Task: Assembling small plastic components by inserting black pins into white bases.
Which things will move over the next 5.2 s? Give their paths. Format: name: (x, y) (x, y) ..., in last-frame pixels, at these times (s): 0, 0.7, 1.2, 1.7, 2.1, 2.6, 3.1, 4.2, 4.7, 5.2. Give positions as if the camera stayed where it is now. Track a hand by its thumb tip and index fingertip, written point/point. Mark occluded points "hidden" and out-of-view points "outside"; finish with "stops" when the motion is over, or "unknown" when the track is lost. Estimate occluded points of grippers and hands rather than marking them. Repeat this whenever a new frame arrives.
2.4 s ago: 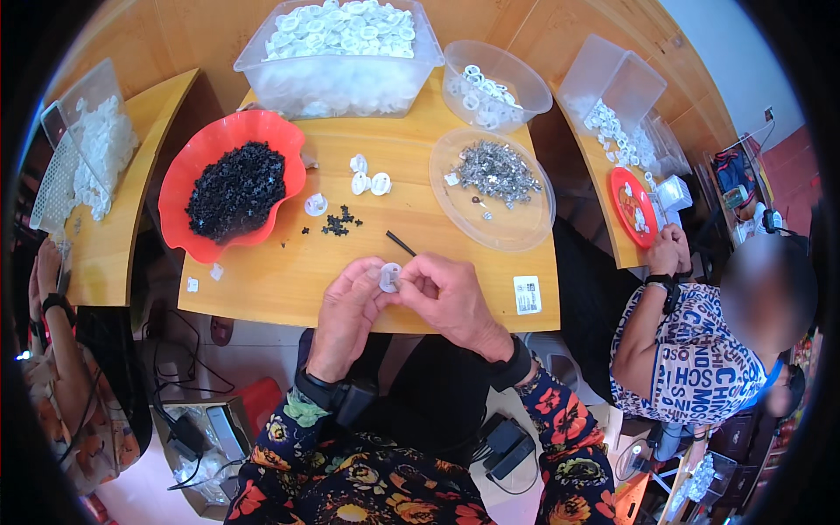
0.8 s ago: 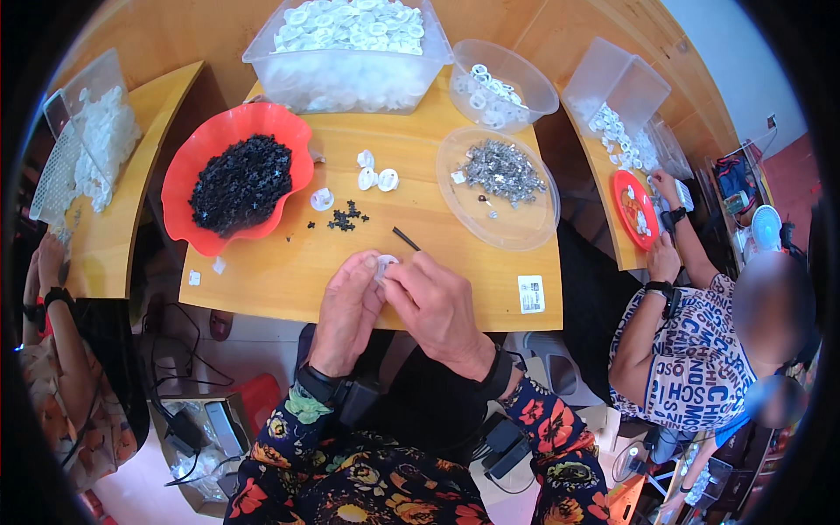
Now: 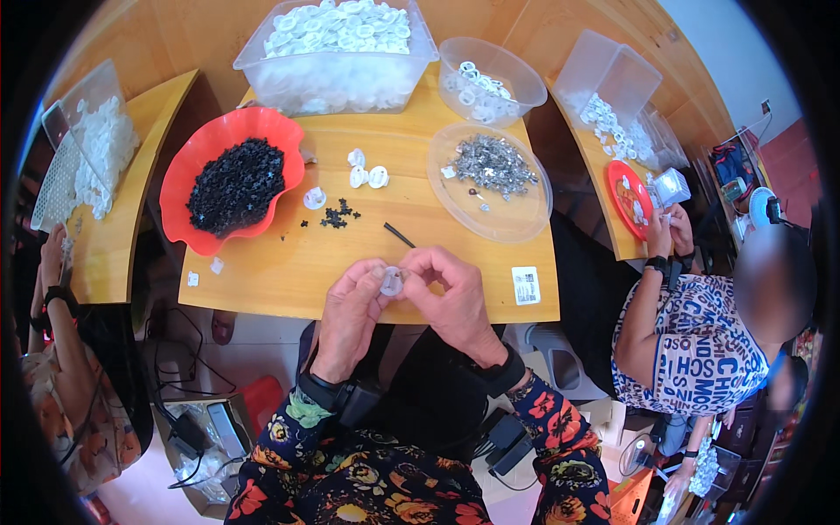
left hand: (374, 269)/(386, 265) (370, 268)/(383, 264) (373, 269)/(386, 264) (372, 271)/(382, 267) (370, 270)/(378, 264) (373, 270)/(383, 267) (376, 273)/(387, 269) (380, 293)/(399, 275) (382, 301)/(399, 280) (396, 303)/(408, 280)
right hand: (406, 278)/(411, 278) (416, 273)/(404, 266) (411, 280)/(405, 275) (402, 283)/(399, 278) (397, 286)/(399, 279) (398, 289)/(396, 275) (393, 282)/(399, 279) (400, 300)/(404, 291) (403, 302)/(405, 297) (404, 297)/(410, 291)

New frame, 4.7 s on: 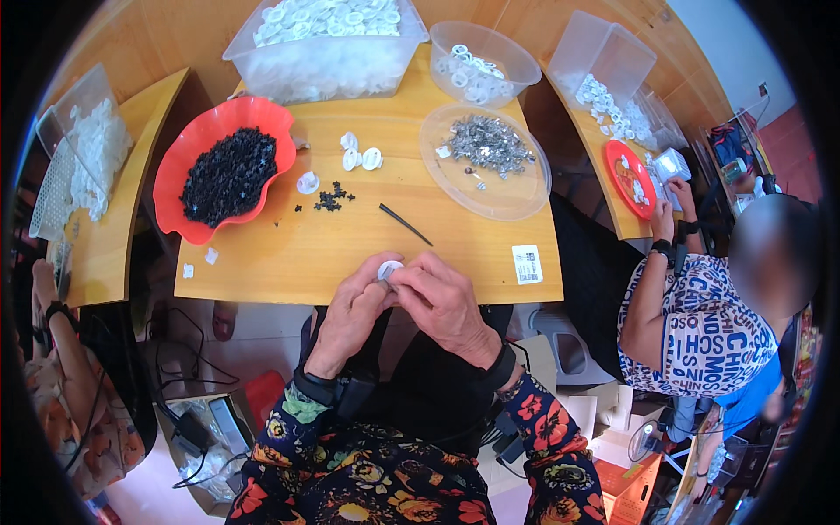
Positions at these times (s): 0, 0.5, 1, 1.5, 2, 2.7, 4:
left hand: (380, 285)/(397, 262) (395, 285)/(406, 262) (394, 286)/(403, 260) (395, 286)/(405, 261) (395, 284)/(400, 267) (395, 286)/(401, 265) (396, 287)/(414, 275)

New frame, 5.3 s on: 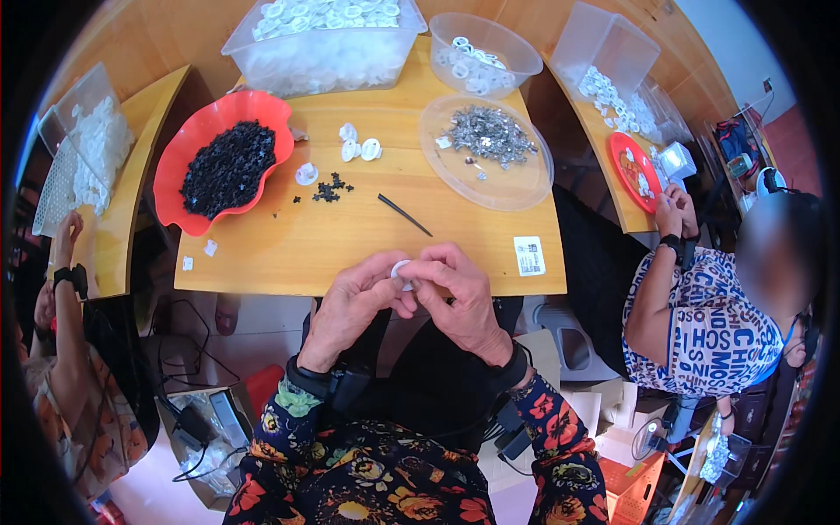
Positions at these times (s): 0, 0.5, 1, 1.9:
right hand: (418, 283)/(408, 269) (422, 283)/(416, 267) (425, 277)/(424, 264) (425, 273)/(423, 260)

